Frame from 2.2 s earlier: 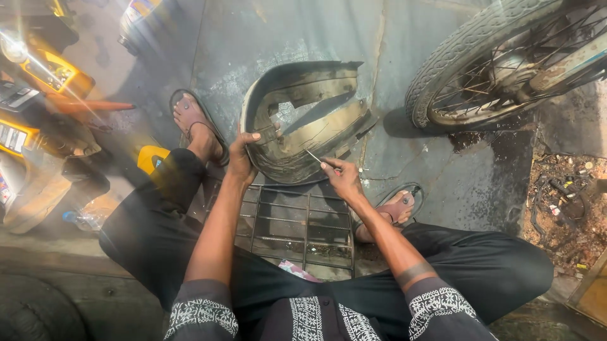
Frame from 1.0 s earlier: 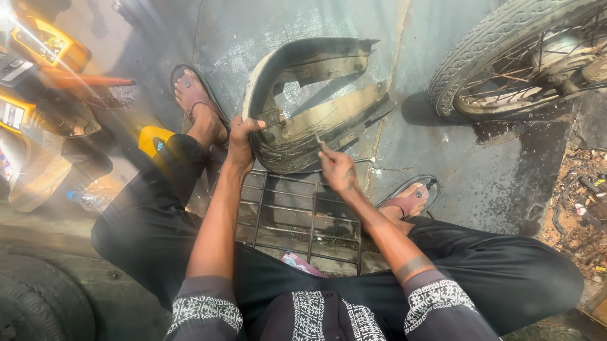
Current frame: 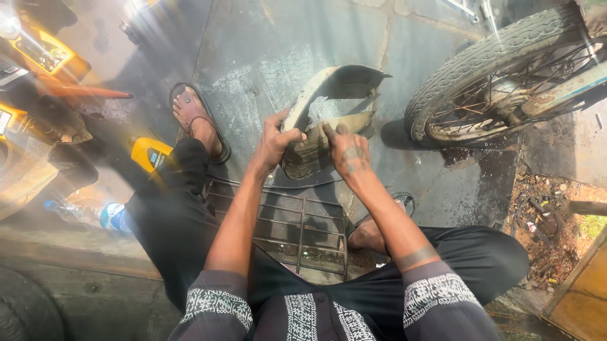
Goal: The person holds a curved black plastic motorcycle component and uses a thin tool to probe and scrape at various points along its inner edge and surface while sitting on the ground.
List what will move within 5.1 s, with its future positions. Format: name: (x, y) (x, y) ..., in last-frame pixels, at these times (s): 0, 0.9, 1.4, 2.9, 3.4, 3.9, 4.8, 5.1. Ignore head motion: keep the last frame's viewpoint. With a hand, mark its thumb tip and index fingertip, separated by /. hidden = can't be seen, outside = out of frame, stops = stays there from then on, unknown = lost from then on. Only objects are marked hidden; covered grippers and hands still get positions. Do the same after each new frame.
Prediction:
small red-handled screwdriver: (323, 127) (331, 138) (317, 141) (304, 145) (310, 143) (306, 141) (305, 138) (302, 143)
left hand: (300, 135)/(308, 116) (301, 131)/(309, 111) (303, 132)/(308, 109) (284, 133)/(293, 111) (283, 135)/(292, 113) (280, 133)/(288, 112) (276, 132)/(285, 110) (273, 133)/(282, 111)
right hand: (330, 139)/(322, 129) (341, 147)/(329, 135) (323, 150)/(313, 136) (304, 143)/(298, 146) (310, 145)/(308, 139) (306, 141)/(303, 135) (304, 141)/(299, 135) (301, 146)/(298, 139)

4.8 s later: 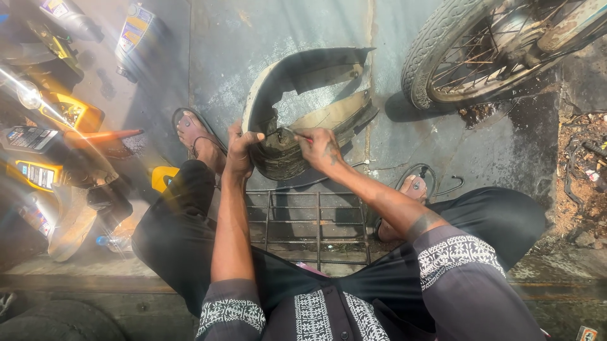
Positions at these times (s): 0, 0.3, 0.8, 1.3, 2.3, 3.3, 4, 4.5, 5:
small red-handled screwdriver: (298, 135) (295, 140) (295, 147) (293, 150) (287, 150) (286, 147) (287, 146) (274, 140) (272, 141)
left hand: (258, 137)/(266, 113) (256, 138)/(265, 113) (253, 139)/(263, 112) (253, 137)/(263, 113) (255, 129)/(263, 113) (255, 129)/(263, 112) (254, 127)/(261, 112) (248, 109)/(262, 99) (250, 115)/(261, 102)
right hand: (296, 138)/(291, 133) (294, 144)/(290, 137) (295, 144)/(293, 140) (297, 152)/(292, 146) (290, 161)/(286, 149) (287, 153)/(285, 140) (289, 154)/(286, 142) (279, 148)/(274, 131) (277, 150)/(270, 130)

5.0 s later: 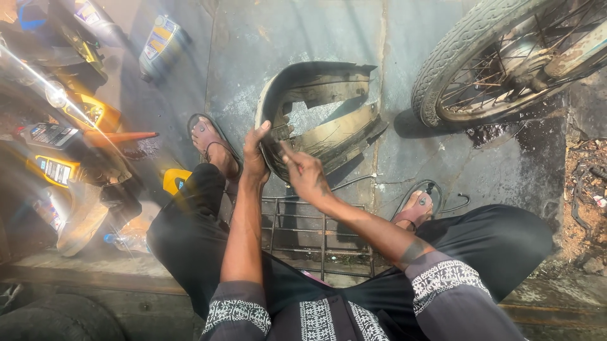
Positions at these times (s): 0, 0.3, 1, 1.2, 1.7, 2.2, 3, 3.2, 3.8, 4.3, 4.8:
small red-handled screwdriver: (284, 151) (288, 142) (291, 155) (282, 154) (283, 158) (285, 156) (298, 141) (287, 143) (305, 143) (311, 139) (302, 144)
left hand: (264, 125)/(275, 113) (259, 125)/(274, 115) (268, 127)/(277, 114) (267, 128)/(280, 117) (266, 128)/(278, 119) (267, 126)/(280, 117) (272, 126)/(285, 121) (271, 128)/(284, 121) (277, 134)/(288, 112) stops
right hand: (288, 160)/(282, 141) (287, 158)/(283, 141) (284, 157)/(280, 138) (285, 159)/(281, 141) (285, 166)/(282, 149) (286, 167)/(282, 148) (295, 154)/(295, 139) (286, 149)/(284, 134) (303, 144)/(302, 133) (308, 143)/(306, 133) (303, 149)/(301, 138)

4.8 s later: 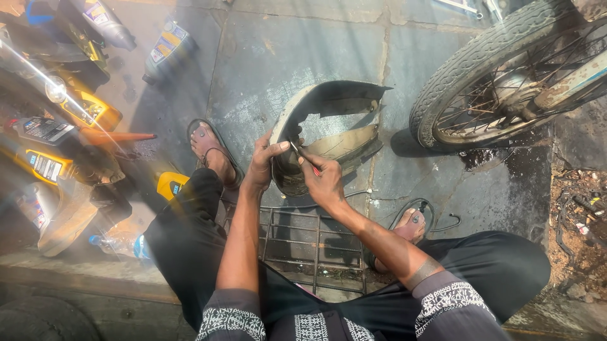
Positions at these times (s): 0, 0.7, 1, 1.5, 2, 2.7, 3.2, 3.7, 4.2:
curved black plastic motorcycle cowl: (321, 135) (320, 136) (321, 136) (322, 136) (323, 138) (323, 157) stops
small red-handled screwdriver: (303, 154) (293, 155) (300, 151) (303, 150) (302, 144) (316, 143) (319, 144) (309, 147) (322, 145)
left hand: (283, 147)/(293, 125) (280, 144)/(291, 126) (280, 142)/(290, 127) (278, 140)/(291, 126) (280, 140)/(292, 130) (279, 136)/(296, 136) (285, 138)/(298, 142) (288, 135)/(302, 139) (289, 139)/(303, 145)
right hand: (304, 160)/(302, 149) (298, 160)/(296, 148) (297, 156)/(295, 144) (298, 157)/(295, 144) (298, 151)/(294, 134) (313, 152)/(311, 142) (315, 152)/(312, 143) (316, 154)/(308, 139) (320, 150)/(317, 138)

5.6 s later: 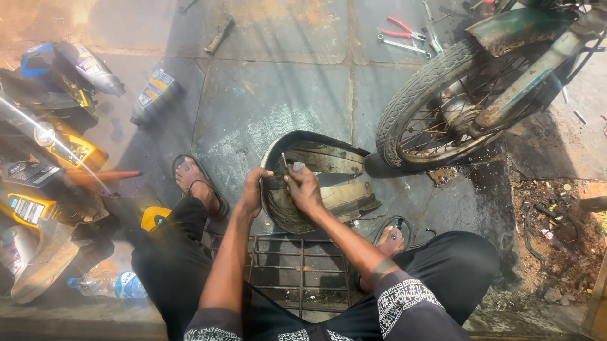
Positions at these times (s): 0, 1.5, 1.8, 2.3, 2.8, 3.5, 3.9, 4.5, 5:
small red-handled screwdriver: (286, 167) (303, 175) (297, 171) (283, 175) (306, 173) (295, 171) (283, 181) (289, 178) (291, 169)
left hand: (267, 170)/(280, 174) (265, 150)/(260, 162) (264, 152)/(258, 162) (265, 150)/(256, 161) (263, 152)/(259, 168) (260, 150)/(256, 157) stops
right hand: (288, 178)/(290, 168) (300, 181)/(300, 171) (294, 181)/(295, 172) (290, 188)/(289, 178) (303, 178)/(304, 169) (292, 184)/(290, 174) (291, 188)/(284, 178) (294, 183)/(287, 176) (296, 179)/(289, 170)

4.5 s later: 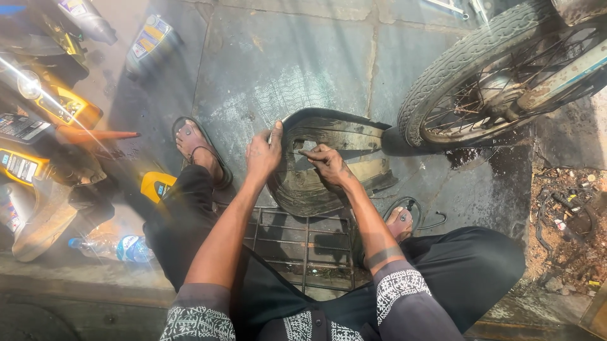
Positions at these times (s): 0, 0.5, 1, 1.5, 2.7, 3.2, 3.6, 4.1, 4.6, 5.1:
small red-handled screwdriver: (305, 153) (308, 144) (306, 148) (307, 148) (311, 146) (311, 152) (306, 153) (302, 157) (321, 171) (306, 178)
left hand: (280, 123)/(275, 132) (281, 124)/(274, 132) (281, 123)/(276, 133) (281, 122)/(277, 134) (282, 123)/(277, 136) (284, 119)/(278, 135) (291, 117)/(281, 133) (296, 118)/(284, 135) (290, 133)/(279, 126) (279, 140)/(284, 129)
right hand: (310, 160)/(303, 151) (312, 155)/(306, 145) (309, 158)/(301, 147) (313, 156)/(304, 146) (313, 154)/(309, 146) (316, 156)/(310, 149) (311, 157)/(305, 149) (312, 163)/(303, 153) (326, 178)/(323, 169) (309, 183)/(307, 176)

